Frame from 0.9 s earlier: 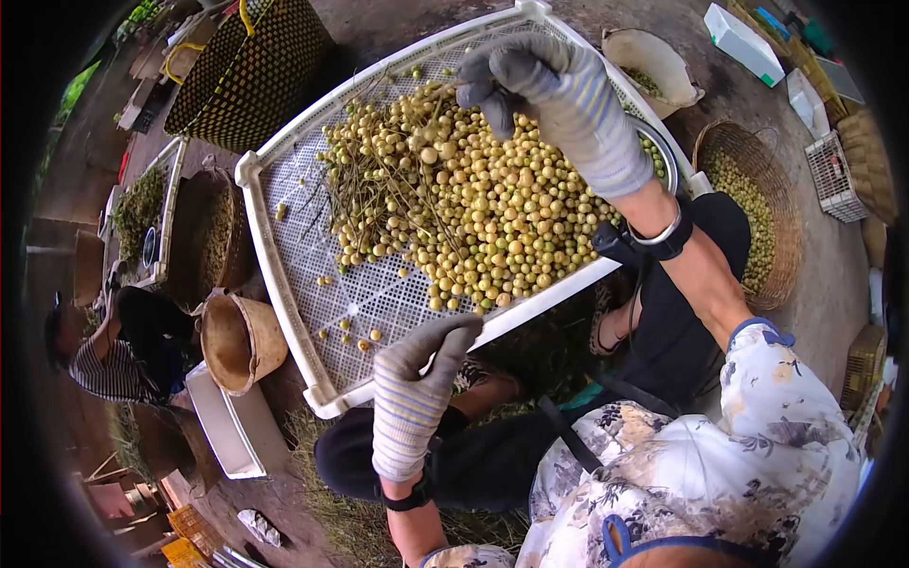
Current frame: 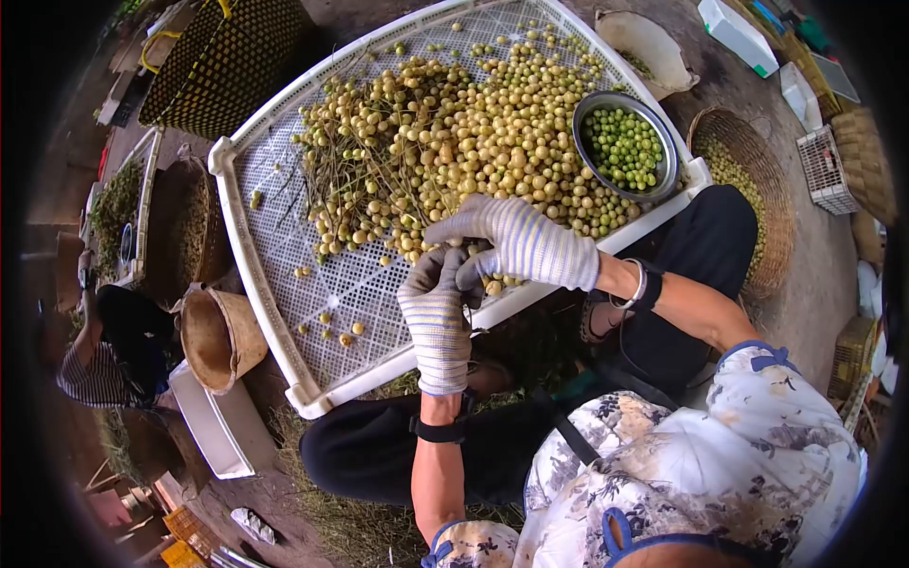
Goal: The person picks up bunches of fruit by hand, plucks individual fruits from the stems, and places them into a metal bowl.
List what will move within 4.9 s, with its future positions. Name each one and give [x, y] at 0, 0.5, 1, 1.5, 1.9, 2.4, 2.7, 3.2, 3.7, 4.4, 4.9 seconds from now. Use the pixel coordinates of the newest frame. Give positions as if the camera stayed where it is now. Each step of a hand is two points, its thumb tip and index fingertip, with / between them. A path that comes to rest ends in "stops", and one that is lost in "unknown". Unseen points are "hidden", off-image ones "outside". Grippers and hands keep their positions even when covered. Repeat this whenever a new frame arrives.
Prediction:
thin stem with yellow fruits: [423, 220] [427, 223] [436, 231] [426, 228] [435, 250] [434, 252] [420, 255] [406, 321] [461, 325] [437, 305] [424, 301]
long forked branch with yellow fruits: hidden hidden hidden hidden hidden hidden [380, 176] [451, 189] [454, 271] [430, 301] [437, 299]
left hand: [450, 251]/[459, 255] [422, 250]/[442, 243] [455, 248]/[469, 245] [434, 255]/[455, 251] [453, 271]/[467, 269] [461, 267]/[479, 265] [448, 266]/[459, 256] [400, 280]/[409, 266] [451, 260]/[456, 246] [379, 259]/[387, 231] [376, 254]/[381, 223]
right hand: [463, 274]/[446, 242] [495, 190]/[481, 201] [477, 219]/[467, 226] [500, 195]/[484, 202] [493, 199]/[483, 220] [460, 170]/[404, 155] [409, 187]/[384, 180] [449, 189]/[436, 179] [438, 246]/[414, 248] [519, 302]/[514, 285] [447, 323]/[434, 266]

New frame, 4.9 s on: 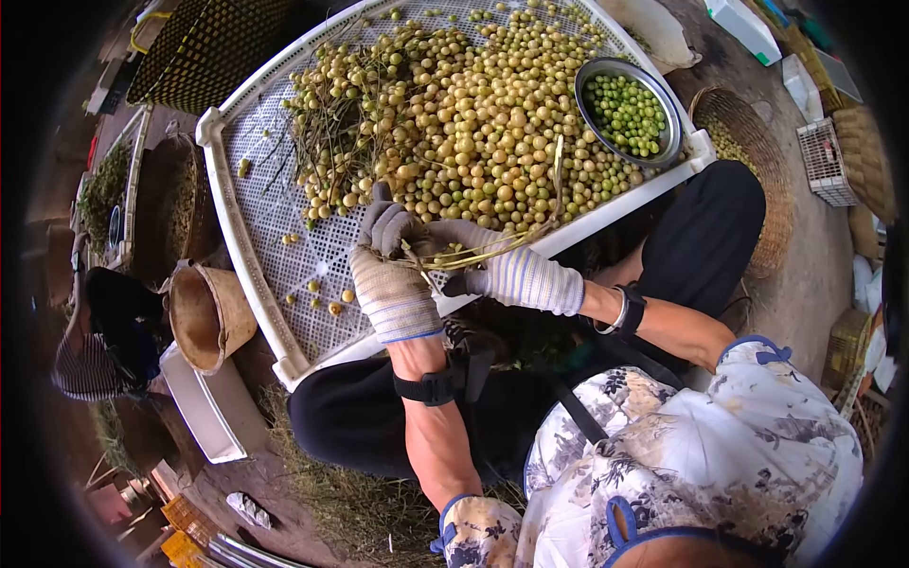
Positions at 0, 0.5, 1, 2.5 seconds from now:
thin stem with yellow fruits: [419, 263] [398, 273] [454, 277] [462, 258]
long forked branch with yellow fruits: [433, 260] [423, 268] [428, 223] [438, 205]
left hand: [368, 213]/[373, 179] [356, 215]/[360, 181] [446, 222]/[435, 203] [462, 213]/[460, 209]
right hand: [444, 287]/[430, 225] [426, 295]/[408, 271] [464, 207]/[455, 197] [458, 201]/[461, 191]

